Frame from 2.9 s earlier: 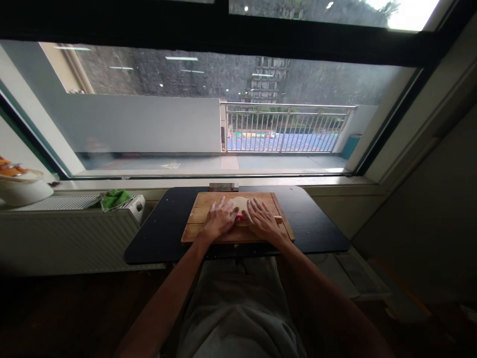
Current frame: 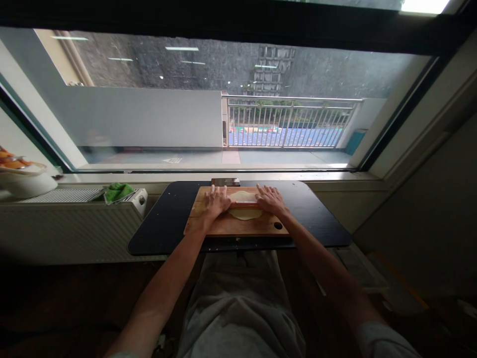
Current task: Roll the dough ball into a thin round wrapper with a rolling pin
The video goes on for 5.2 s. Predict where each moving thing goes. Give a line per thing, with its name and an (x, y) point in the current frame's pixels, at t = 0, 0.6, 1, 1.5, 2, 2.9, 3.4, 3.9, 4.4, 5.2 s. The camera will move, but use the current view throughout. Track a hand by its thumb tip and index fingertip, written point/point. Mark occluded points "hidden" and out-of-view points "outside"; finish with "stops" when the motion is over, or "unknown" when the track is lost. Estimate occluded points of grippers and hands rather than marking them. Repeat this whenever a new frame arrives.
wooden rolling pin with red label: (243, 205) (243, 210) (243, 205) (244, 208) (243, 211) (241, 209) (242, 211) (243, 212) (243, 216) (242, 203)
left hand: (227, 195)/(226, 187) (223, 200)/(225, 192) (223, 195)/(225, 189) (223, 197)/(225, 191) (223, 197)/(224, 193) (222, 199)/(223, 198) (221, 201)/(223, 197) (220, 201)/(221, 197) (220, 203)/(222, 199) (224, 206)/(224, 202)
right hand: (257, 193)/(257, 183) (258, 201)/(256, 187) (259, 198)/(255, 185) (259, 202)/(259, 187) (258, 207)/(260, 193) (252, 202)/(257, 195) (262, 200)/(262, 188) (263, 203)/(261, 190) (265, 211)/(265, 197) (258, 209)/(259, 203)

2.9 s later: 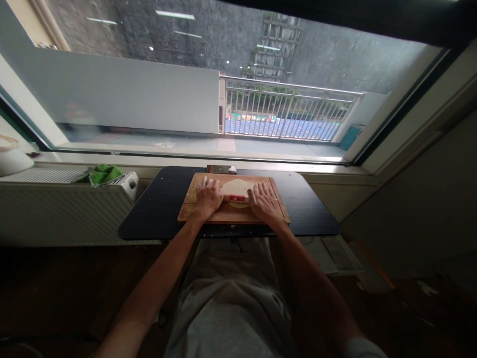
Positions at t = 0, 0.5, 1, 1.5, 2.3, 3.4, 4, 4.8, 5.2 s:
left hand: (218, 188)/(218, 186) (217, 190)/(218, 186) (216, 189)/(217, 186) (215, 192)/(218, 188) (220, 195)/(220, 191) (223, 189)/(223, 180) (223, 189)/(224, 181) (223, 180)/(221, 170) (221, 189)/(221, 180)
right hand: (248, 192)/(254, 185) (258, 190)/(259, 178) (259, 193)/(258, 181) (261, 201)/(261, 187) (254, 198)/(255, 193) (254, 187)/(249, 179) (253, 190)/(251, 179) (252, 178)/(254, 169) (254, 190)/(254, 176)

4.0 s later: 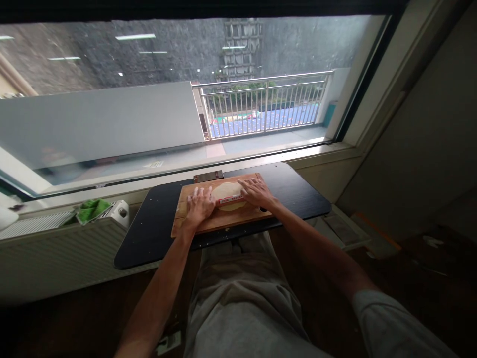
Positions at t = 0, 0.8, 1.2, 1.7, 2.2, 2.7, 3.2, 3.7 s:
wooden rolling pin with red label: (230, 200) (229, 193) (230, 197) (229, 195) (229, 194) (230, 182) (229, 185) (226, 179)
left hand: (212, 194)/(212, 187) (211, 186)/(208, 176) (211, 195)/(210, 186) (213, 188)/(213, 181) (212, 185)/(211, 179) (219, 171)/(215, 169) (220, 179)/(217, 179) (216, 168)/(214, 164)
right hand: (242, 188)/(239, 178) (238, 177)/(239, 168) (243, 188)/(240, 175) (238, 182)/(237, 171) (235, 180)/(239, 170) (233, 163)/(236, 165) (230, 179)/(229, 170) (224, 168)/(225, 163)

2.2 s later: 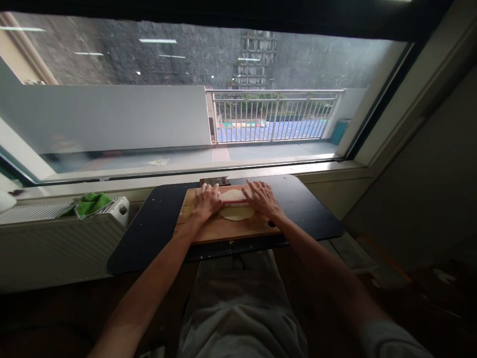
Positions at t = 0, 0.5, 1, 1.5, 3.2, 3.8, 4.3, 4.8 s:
wooden rolling pin with red label: (235, 203) (236, 190) (235, 193) (232, 187) (233, 186) (235, 186) (236, 172) (244, 169)
left hand: (218, 192)/(217, 185) (226, 178)/(222, 175) (226, 185)/(223, 185) (224, 174)/(221, 170) unknown
right hand: (243, 189)/(247, 179) (242, 171)/(243, 173) (237, 187)/(237, 178) (231, 175)/(232, 170) (230, 184)/(230, 177) (231, 185)/(230, 182) (238, 176)/(236, 175) (243, 173)/(245, 174)

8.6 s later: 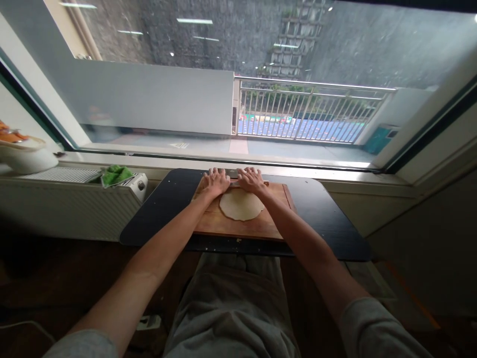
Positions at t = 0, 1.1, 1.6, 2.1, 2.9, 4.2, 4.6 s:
wooden rolling pin with red label: (236, 184) (236, 184) (246, 174) (249, 181) (246, 182) (248, 180) (250, 179)
left hand: (227, 177)/(224, 172) (228, 179)/(227, 176) (215, 173)/(219, 170) (227, 187)/(229, 189) (230, 190)/(233, 189) (230, 190)/(228, 190) (231, 187)/(229, 186)
right hand: (237, 181)/(237, 171) (242, 180)/(238, 173) (248, 178)/(247, 176) (250, 186)/(250, 186) (247, 187)/(247, 185) (249, 186)/(249, 185) (250, 185)/(250, 183)

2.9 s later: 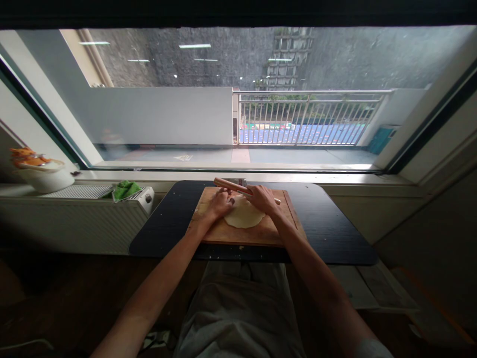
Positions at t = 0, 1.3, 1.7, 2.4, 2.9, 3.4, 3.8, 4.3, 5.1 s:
wooden rolling pin with red label: (246, 190) (248, 187) (249, 187) (235, 185) (233, 186) (233, 186) (234, 187) (237, 184) (248, 187)
right hand: (247, 195)/(247, 193) (249, 193)/(249, 192) (250, 192)/(250, 190) (231, 194)/(231, 191) (230, 196)/(231, 191) (231, 197)/(231, 191) (225, 191)/(226, 188) (229, 190)/(230, 186) (242, 192)/(246, 191)

